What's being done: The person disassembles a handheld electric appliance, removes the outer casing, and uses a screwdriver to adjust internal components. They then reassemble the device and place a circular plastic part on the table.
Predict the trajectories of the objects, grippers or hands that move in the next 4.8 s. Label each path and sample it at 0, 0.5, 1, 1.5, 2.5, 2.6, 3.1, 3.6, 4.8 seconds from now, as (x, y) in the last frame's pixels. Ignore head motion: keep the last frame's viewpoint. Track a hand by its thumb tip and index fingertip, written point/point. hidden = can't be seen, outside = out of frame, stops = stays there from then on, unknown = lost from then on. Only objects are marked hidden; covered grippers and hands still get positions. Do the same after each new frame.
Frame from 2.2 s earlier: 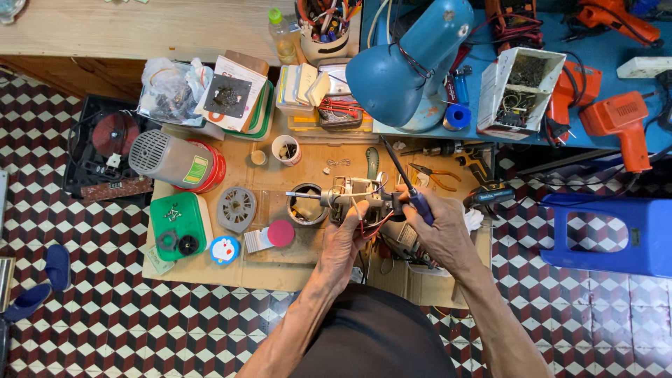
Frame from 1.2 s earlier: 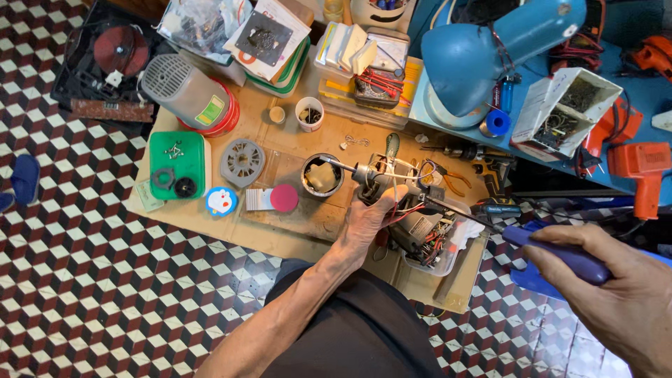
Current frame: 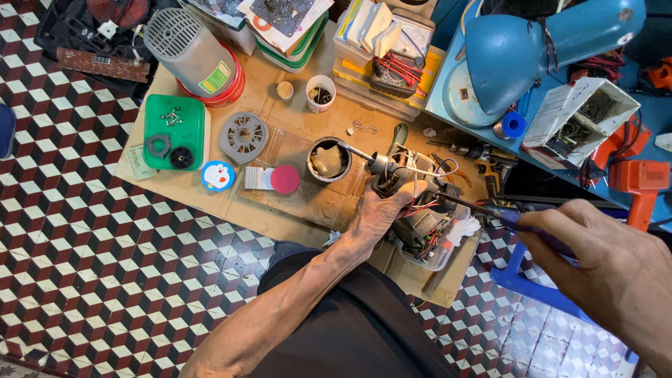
purple-handled screwdriver: (511, 218) (511, 214) (507, 206) (510, 201) (509, 191) (515, 190) (505, 175) (508, 191) (504, 188)
left hand: (416, 191)/(411, 191) (419, 192)/(415, 188) (420, 192)/(414, 183) (423, 194)/(411, 181) (412, 185)/(403, 177) (413, 184)/(408, 180) (414, 183)/(406, 181) (416, 192)/(413, 198) (409, 185)/(415, 183)
right hand: (525, 246)/(528, 227) (521, 235)/(520, 208) (542, 233)/(519, 197) (518, 224)/(524, 195) (529, 211)/(533, 181) (526, 202)/(546, 186) (510, 189)/(535, 169) (523, 215)/(532, 185) (512, 202)/(540, 177)

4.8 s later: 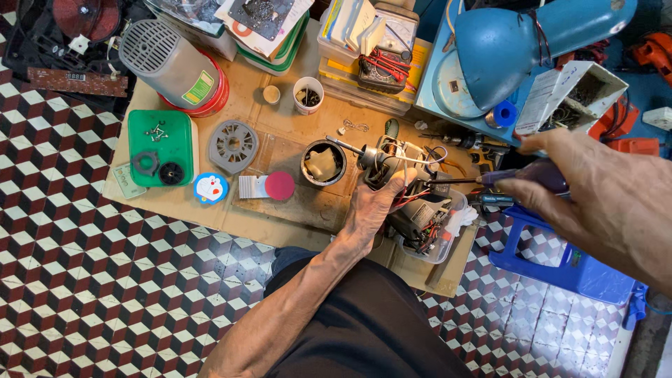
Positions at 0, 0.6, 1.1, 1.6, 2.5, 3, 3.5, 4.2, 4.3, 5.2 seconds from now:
purple-handled screwdriver: (500, 178) (495, 177) (497, 174) (493, 173) (495, 168) (494, 169) (494, 166) (491, 172) stops
left hand: (405, 180)/(411, 177) (410, 182)/(410, 191) (409, 177)/(413, 175) (409, 179)/(407, 180) (411, 177)/(410, 173) (408, 172)/(412, 169) (409, 175)/(407, 169) (403, 175)/(409, 172) (405, 174)/(412, 172) (404, 173)/(406, 178)
right hand: (509, 192)/(534, 165) (501, 189)/(519, 160) (521, 194)/(526, 160) (511, 194)/(509, 165) (514, 169)/(556, 160) (513, 171)/(550, 159) (522, 154)/(548, 156) (497, 187)/(508, 148) (496, 180)/(514, 150) (492, 177)/(513, 137)

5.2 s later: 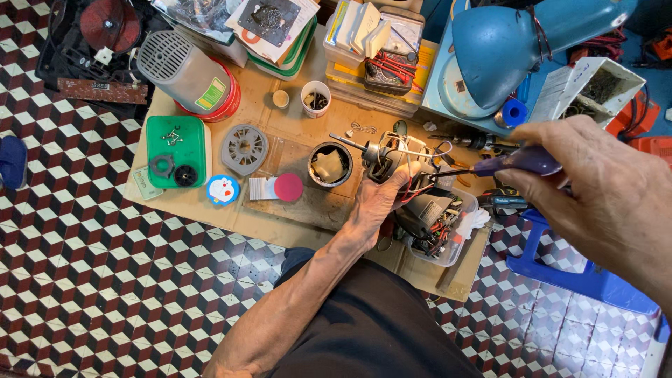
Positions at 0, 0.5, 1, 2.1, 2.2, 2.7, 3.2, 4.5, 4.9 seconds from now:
purple-handled screwdriver: (491, 167) (491, 165) (490, 163) (436, 240) stops
grey fan body with exposed motor: (401, 166) (403, 167) (401, 167) (384, 180) (379, 173) (374, 167) (346, 158) (330, 171) (333, 173)
left hand: (410, 174)/(413, 179) (410, 175)/(418, 177) (411, 171)/(414, 173) (370, 171)/(378, 166) (376, 166)/(384, 167) (369, 154)/(379, 157) (323, 141)/(344, 151) (278, 186)/(270, 184) (278, 176)/(279, 195)
right hand: (493, 176)/(515, 135) (502, 169)/(526, 143) (497, 141)/(550, 145) (406, 231)/(437, 206) (389, 224)/(411, 204) (404, 222)/(407, 190) (383, 221)/(379, 196) (366, 249)/(378, 235) (326, 273)/(333, 263)

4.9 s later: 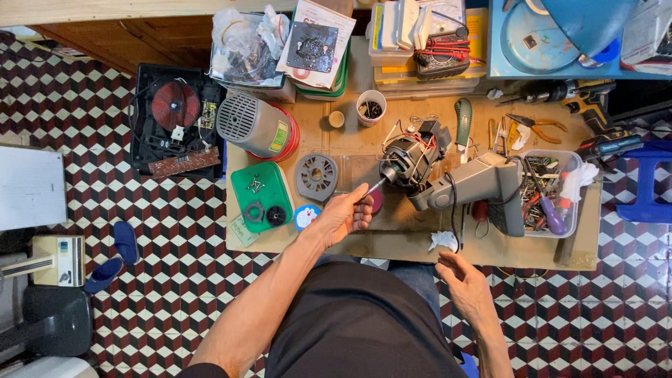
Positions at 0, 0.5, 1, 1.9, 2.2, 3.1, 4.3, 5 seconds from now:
left hand: (364, 185)/(369, 202) (380, 216)/(357, 183) (375, 199)/(364, 195) (380, 148)/(377, 145) (387, 145)/(383, 144) (407, 181)/(386, 151) (415, 180)/(389, 150) (422, 171)/(398, 139)
right hand: (439, 267)/(441, 256) (430, 272)/(435, 261) (429, 275)/(434, 263) (403, 185)/(417, 187) (405, 189)/(413, 192) (406, 194)/(422, 192) (441, 234)/(449, 226) (521, 184)/(520, 185)

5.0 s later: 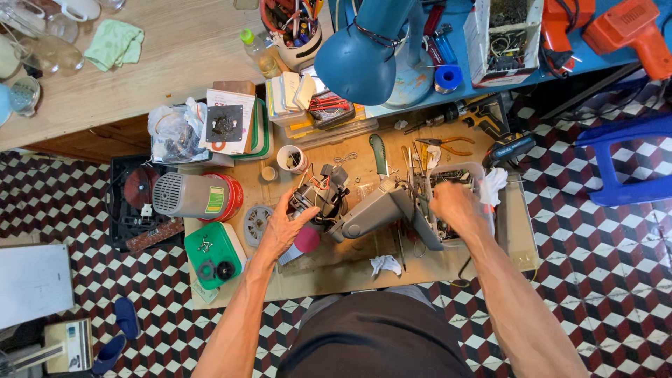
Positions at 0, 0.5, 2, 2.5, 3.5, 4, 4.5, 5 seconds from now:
grey fan body with exposed motor: (326, 200) (318, 181) (328, 187) (327, 187) (331, 201) (329, 199) (324, 195) (318, 193)
left hand: (318, 209)/(300, 184) (313, 193)/(289, 170) (303, 230)/(298, 223) (301, 209)/(297, 214) (323, 175)/(308, 188) (321, 182)/(311, 182) (303, 229)/(289, 217) (306, 263)/(296, 254)
right hand: (436, 200)/(438, 200) (445, 225)/(446, 217) (331, 230)/(347, 201) (335, 224)/(353, 205) (346, 219)/(363, 204) (346, 216)/(359, 203) (347, 230)/(359, 188) (349, 231)/(360, 190)

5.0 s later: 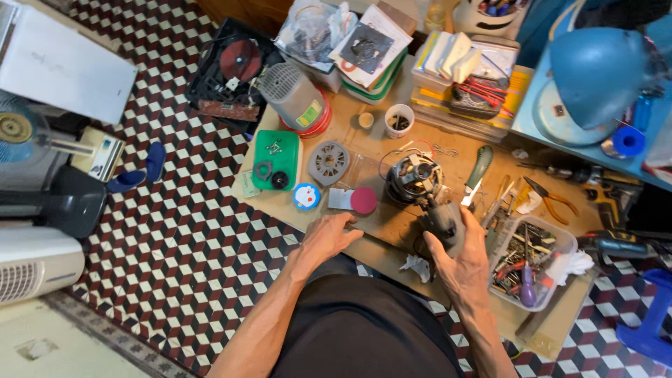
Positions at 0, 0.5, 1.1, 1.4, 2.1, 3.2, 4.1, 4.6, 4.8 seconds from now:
purple-handled screwdriver: (527, 271) (527, 271) (527, 271) (527, 271) (527, 271) (527, 271) (527, 271) (515, 289) (538, 318)
grey fan body with exposed motor: (420, 186) (426, 214) stops
round grey slotted plastic cover: (329, 163) (329, 163) (331, 175) (335, 162) (434, 181) (417, 190) (420, 198) (441, 203) (441, 203)
left hand: (359, 235)/(353, 220) (343, 190)/(329, 149) (341, 169)/(348, 161) (343, 165)/(346, 156) (434, 156)/(430, 158) (416, 223)/(413, 156) (422, 213)/(413, 146) (427, 236)/(412, 194) (454, 261)/(446, 221)
right hand: (428, 239)/(464, 210) (407, 257)/(434, 232) (387, 282)/(411, 265) (382, 260)/(395, 244) (457, 205)/(462, 196) (437, 215)/(440, 206) (511, 325)/(526, 322) (513, 303)/(525, 299) (529, 331)/(541, 331)

